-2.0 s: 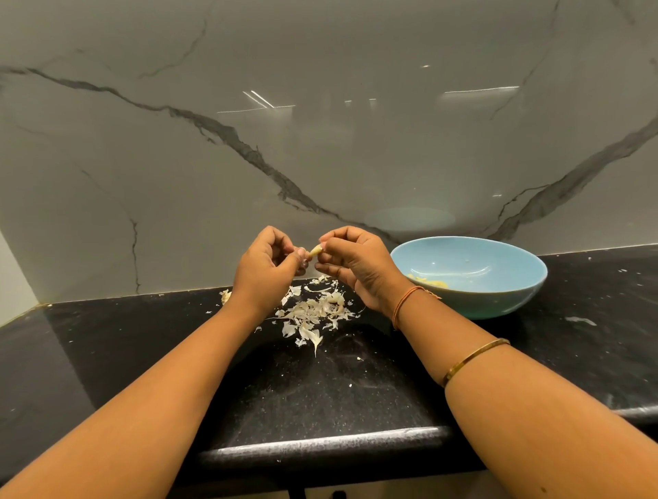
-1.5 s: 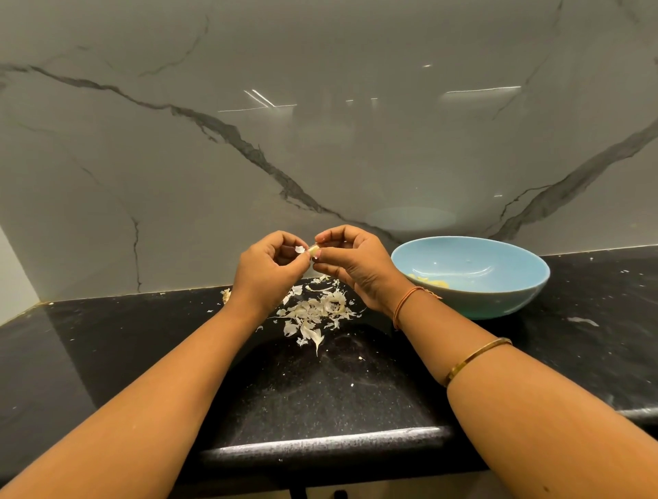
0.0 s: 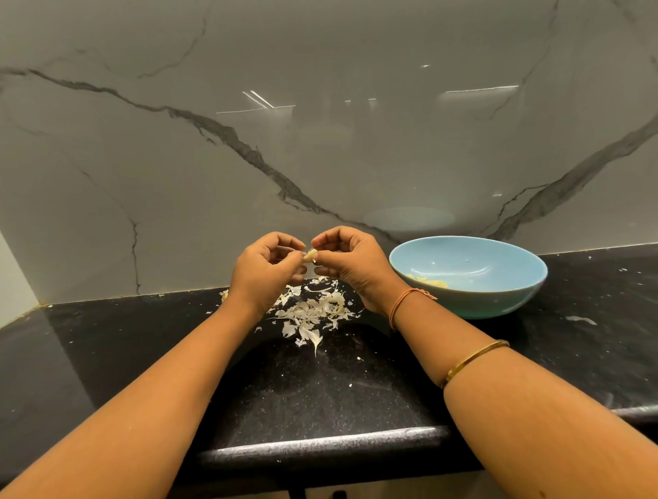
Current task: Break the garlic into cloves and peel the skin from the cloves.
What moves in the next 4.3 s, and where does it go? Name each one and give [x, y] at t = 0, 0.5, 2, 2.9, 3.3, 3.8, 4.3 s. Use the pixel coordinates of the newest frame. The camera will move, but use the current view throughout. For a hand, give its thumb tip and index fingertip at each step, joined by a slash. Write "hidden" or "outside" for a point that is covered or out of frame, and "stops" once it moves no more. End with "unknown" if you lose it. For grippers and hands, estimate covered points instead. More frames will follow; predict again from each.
left hand: [301, 252]/[303, 249] [302, 249]/[306, 254] [303, 257]/[313, 260] [300, 257]/[311, 259] [302, 257]/[312, 259] [288, 257]/[303, 248] [301, 265]/[292, 254]
right hand: [308, 258]/[311, 246] [309, 256]/[308, 253] [314, 262]/[314, 252] [313, 266]/[308, 257] [311, 268]/[308, 252] [310, 269]/[312, 254] [303, 274]/[306, 253]

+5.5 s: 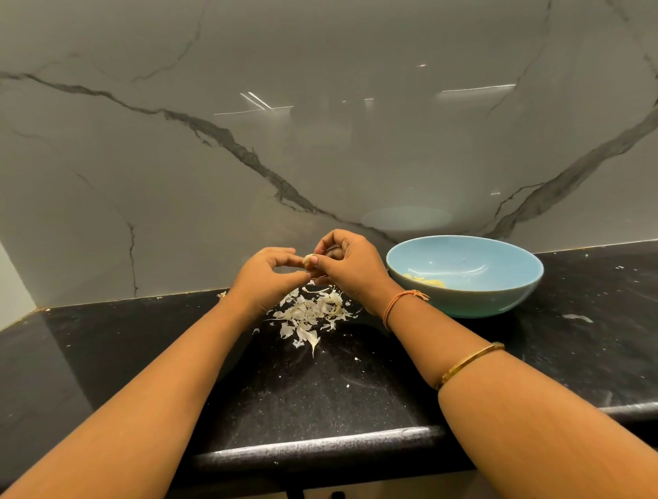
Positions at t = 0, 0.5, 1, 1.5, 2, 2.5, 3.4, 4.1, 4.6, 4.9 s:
pale yellow garlic clove: [309, 258] [303, 257] [305, 259] [302, 252] [303, 252] [309, 256] [292, 253] [291, 251] [305, 253] [307, 250]
left hand: [314, 272]/[314, 261] [310, 259]/[308, 253] [308, 261]/[307, 258] [307, 254]/[304, 249] [306, 255]/[306, 251] [312, 259]/[313, 253] [299, 249]/[297, 251] [299, 248]/[298, 250] [310, 256]/[308, 250] [310, 257]/[308, 245]
right hand: [311, 257]/[316, 255] [311, 256]/[311, 257] [308, 257]/[307, 256] [319, 249]/[318, 252] [388, 225]/[377, 225] [398, 231]/[392, 229] [353, 273]/[349, 267] [336, 243]/[335, 242] [406, 226]/[402, 221] [311, 233]/[321, 243]

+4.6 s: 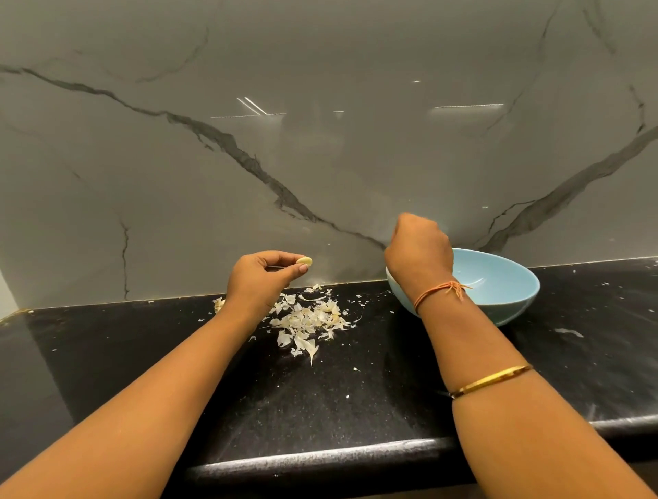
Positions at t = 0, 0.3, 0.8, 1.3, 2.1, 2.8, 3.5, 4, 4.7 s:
pale yellow garlic clove: [304, 261] [307, 258] [316, 253] [309, 256] hidden hidden hidden hidden hidden
left hand: [309, 264]/[308, 258] [309, 265]/[308, 253] [304, 261]/[312, 253] [305, 262]/[306, 254] [303, 261]/[305, 260] [271, 273]/[292, 272] [289, 263]/[291, 255] [298, 279]/[312, 273] [287, 275]/[296, 270]
right hand: [405, 238]/[401, 233] [311, 241]/[321, 252] [320, 256]/[317, 251] [329, 251]/[327, 247] [398, 229]/[387, 225] [329, 245]/[328, 252] [322, 295]/[318, 298] [327, 277]/[312, 280] [308, 300]/[298, 301]

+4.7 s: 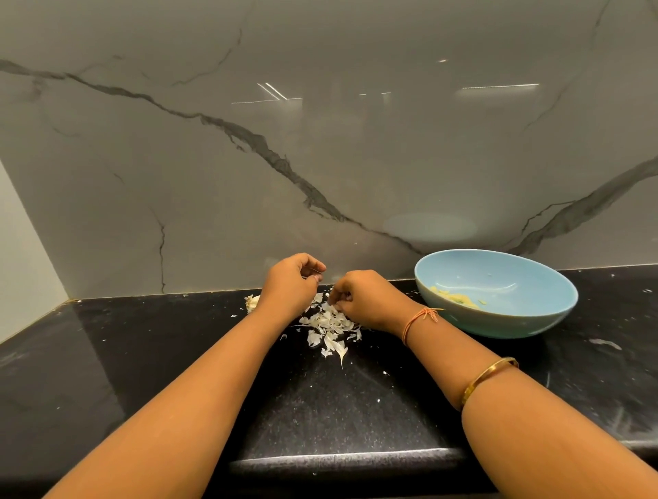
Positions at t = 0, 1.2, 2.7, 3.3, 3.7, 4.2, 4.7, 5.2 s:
left hand: [315, 274]/[324, 269] [338, 276]/[336, 274] [338, 274]/[339, 273] [333, 279]/[334, 279] [328, 281]/[330, 286] [324, 284]/[331, 293] [332, 277]/[336, 283] [327, 277]/[333, 280]
right hand: [336, 300]/[326, 300] [341, 263]/[333, 266] [338, 259]/[333, 260] [334, 265]/[332, 265] [333, 269]/[337, 271] [329, 271]/[332, 274] [339, 264]/[335, 270] [333, 266]/[331, 265]

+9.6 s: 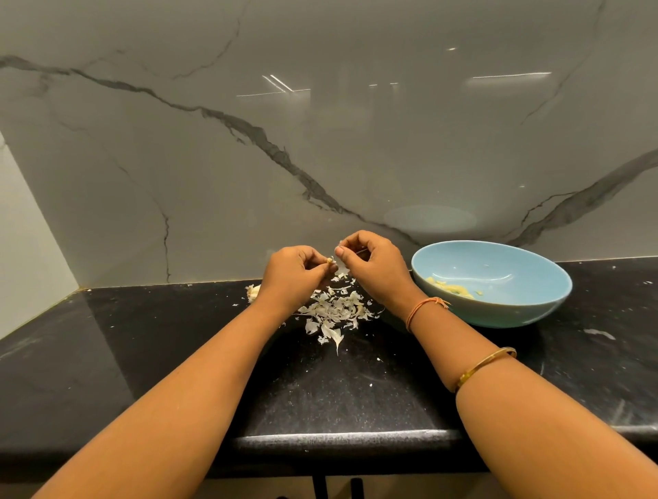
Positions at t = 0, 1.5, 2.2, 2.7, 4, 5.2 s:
left hand: [331, 264]/[333, 268] [333, 265]/[330, 272] [336, 257]/[324, 250] [331, 256]/[317, 249] [333, 256]/[325, 241] [336, 253]/[337, 254]

